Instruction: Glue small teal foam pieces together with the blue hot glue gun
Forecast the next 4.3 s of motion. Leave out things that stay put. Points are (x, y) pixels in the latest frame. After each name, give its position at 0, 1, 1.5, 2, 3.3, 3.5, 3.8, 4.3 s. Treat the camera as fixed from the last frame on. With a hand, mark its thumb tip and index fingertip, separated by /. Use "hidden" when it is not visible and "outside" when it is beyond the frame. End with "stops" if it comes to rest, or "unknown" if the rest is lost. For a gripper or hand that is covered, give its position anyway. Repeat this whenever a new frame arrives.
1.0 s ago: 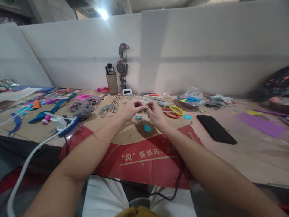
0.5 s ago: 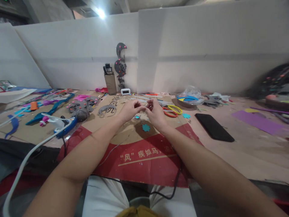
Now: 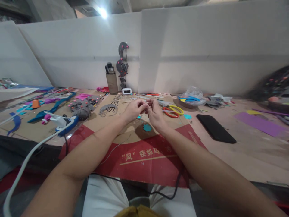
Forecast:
small teal foam piece: (139, 118) (139, 118) (139, 118) (139, 118) (141, 111) (141, 108) (135, 100) (135, 97)
left hand: (150, 105)/(145, 108) (148, 103)/(146, 104) (149, 104)/(144, 109) (145, 98)/(144, 101) (140, 114)/(139, 113) (139, 108)/(137, 108) (134, 101)/(132, 101) (135, 97)/(131, 96)
right hand: (145, 105)/(147, 102) (146, 100)/(145, 103) (144, 105)/(145, 103) (146, 101)/(145, 104) (144, 113)/(141, 114) (143, 111)/(142, 112) (140, 111)/(141, 113) (154, 109)/(160, 110)

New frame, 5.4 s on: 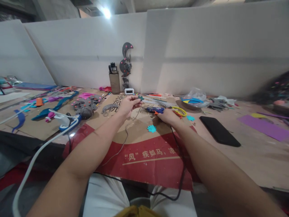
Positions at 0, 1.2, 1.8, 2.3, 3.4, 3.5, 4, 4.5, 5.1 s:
blue hot glue gun: hidden (153, 97) (152, 97) (152, 98) (157, 103) (154, 106) (153, 109) (152, 112) (152, 112)
small teal foam piece: (141, 98) (136, 96) (136, 96) (137, 96) (138, 97) (140, 98) (147, 102) (148, 102) (148, 105)
left hand: (140, 100)/(138, 98) (136, 96)/(134, 96) (136, 96)/(134, 96) (137, 96)/(134, 96) (137, 97)/(135, 97) (139, 99)/(136, 99) (146, 102)/(144, 102) stops

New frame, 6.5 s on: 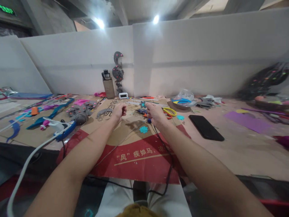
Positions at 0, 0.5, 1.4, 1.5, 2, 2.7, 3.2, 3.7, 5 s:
small teal foam piece: (143, 105) (142, 106) (139, 109) (139, 109) (139, 110) (138, 115) stops
strand of grey yarn: (117, 146) (115, 145) (117, 146) (116, 146) (117, 147) (119, 141) (119, 143) stops
left hand: (126, 106)/(125, 108) (129, 109)/(129, 111) (132, 104)/(134, 106) (132, 105)/(133, 106) (131, 103)/(128, 110) (137, 115)/(137, 114) (136, 117)/(136, 118) (136, 115)/(135, 116) (138, 115)/(137, 118)

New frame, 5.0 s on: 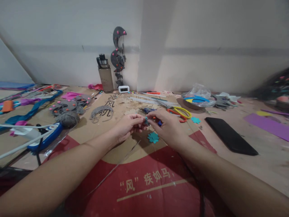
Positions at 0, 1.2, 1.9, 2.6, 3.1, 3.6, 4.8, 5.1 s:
blue hot glue gun: (153, 113) (153, 113) (153, 113) (165, 99) (160, 104) hidden (154, 108) (153, 110)
small teal foam piece: (147, 121) (147, 124) (131, 103) (132, 104) (128, 104) stops
left hand: (148, 119)/(145, 122) (146, 123)/(145, 121) (132, 105)/(129, 105) (133, 106)/(127, 109) (130, 106)/(125, 106) (129, 105)/(125, 107) (131, 106)/(125, 107) (131, 106)/(125, 107)
right hand: (149, 120)/(146, 119) (149, 119)/(148, 119) (155, 114)/(152, 112) (160, 113)/(161, 109) (155, 112)/(155, 110) unknown

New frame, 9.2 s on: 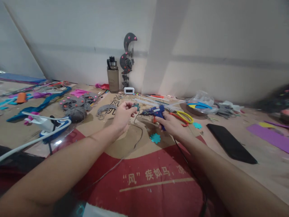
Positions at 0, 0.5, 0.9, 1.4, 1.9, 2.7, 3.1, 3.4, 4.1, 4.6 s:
blue hot glue gun: (157, 113) (151, 115) (151, 115) (151, 115) hidden hidden hidden hidden hidden hidden
small teal foam piece: (136, 107) (140, 109) (136, 104) (139, 108) (142, 110) (144, 111) (142, 112) (144, 111) (144, 115) (145, 115)
strand of grey yarn: (123, 158) (122, 158) (122, 159) (120, 157) stops
left hand: (138, 108)/(133, 106) (141, 109)/(137, 104) (138, 105)/(135, 102) (141, 109)/(139, 105) (145, 111)/(143, 107) (147, 113)/(147, 113) (143, 111)/(141, 111) (144, 110)/(140, 110) (146, 112)/(143, 113) (146, 112)/(145, 111)
right hand: (155, 117)/(157, 120) (153, 112)/(157, 110) (142, 110)/(146, 107) (147, 107)/(146, 111) (147, 109)/(148, 118) (147, 109)/(149, 120) (145, 111)/(145, 118) (144, 113)/(144, 112) (145, 114)/(146, 116) (147, 114)/(149, 115)

